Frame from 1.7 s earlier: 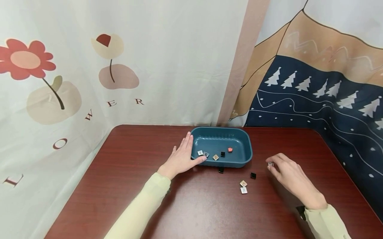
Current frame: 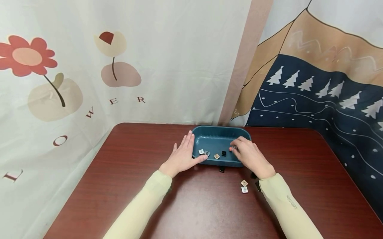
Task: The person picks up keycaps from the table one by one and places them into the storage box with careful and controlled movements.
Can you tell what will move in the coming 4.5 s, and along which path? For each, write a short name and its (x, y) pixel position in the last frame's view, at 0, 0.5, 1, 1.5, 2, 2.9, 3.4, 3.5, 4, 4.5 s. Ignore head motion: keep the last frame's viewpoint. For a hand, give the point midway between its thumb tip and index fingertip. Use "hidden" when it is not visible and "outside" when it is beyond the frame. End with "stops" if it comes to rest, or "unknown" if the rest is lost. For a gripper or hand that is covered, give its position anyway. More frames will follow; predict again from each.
right hand: (226, 149) (224, 148) (231, 147) (248, 154) (256, 165) (248, 180) (248, 184) (249, 185) stops

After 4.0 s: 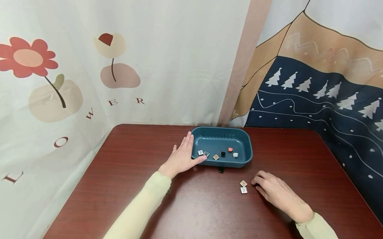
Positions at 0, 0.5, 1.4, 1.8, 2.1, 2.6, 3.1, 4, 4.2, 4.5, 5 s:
black keycap: hidden hidden (255, 167) (245, 160) (239, 156) (231, 148) (227, 147) stops
right hand: (250, 188) (251, 187) (248, 169) (237, 162) (232, 159) (224, 151) (220, 148) (219, 148) (220, 153) (219, 162) (221, 179)

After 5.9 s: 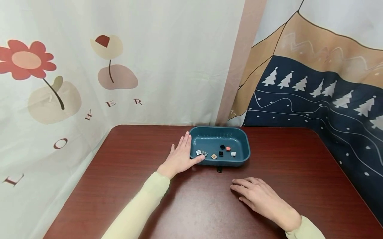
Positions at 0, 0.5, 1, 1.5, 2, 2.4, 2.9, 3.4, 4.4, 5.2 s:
right hand: (231, 194) (235, 193) (234, 194) (234, 193) (232, 183) (229, 171) (218, 157) (211, 151) (205, 149) (211, 151)

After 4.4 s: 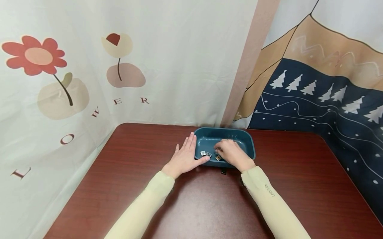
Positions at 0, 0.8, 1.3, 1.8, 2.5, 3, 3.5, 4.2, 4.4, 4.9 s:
right hand: (210, 150) (216, 152) (218, 163) (218, 175) (214, 181) (215, 181) (219, 183) (223, 183) (223, 181) (226, 166)

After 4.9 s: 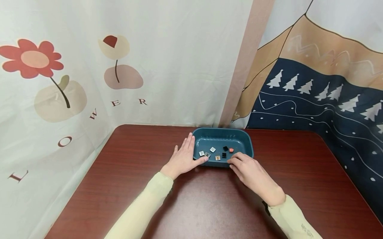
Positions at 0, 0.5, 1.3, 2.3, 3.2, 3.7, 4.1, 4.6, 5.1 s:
black keycap: hidden (230, 154) (223, 150) (217, 153) stops
right hand: (224, 166) (222, 155) (215, 150) (218, 149) (225, 162) (232, 170) (237, 180) (237, 185) (240, 189)

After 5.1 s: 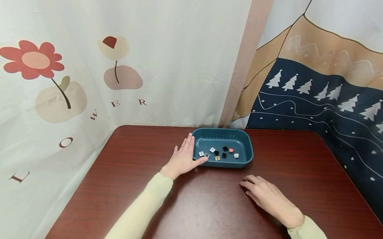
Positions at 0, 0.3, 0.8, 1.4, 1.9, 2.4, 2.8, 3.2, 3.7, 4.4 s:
tan keycap: hidden hidden hidden (251, 178) (246, 169) (242, 161) (235, 155) (231, 151) (225, 145) hidden
right hand: (239, 189) (241, 190) (242, 191) (244, 181) (239, 172) (236, 164) (228, 156) (222, 150) (217, 147) (215, 148)

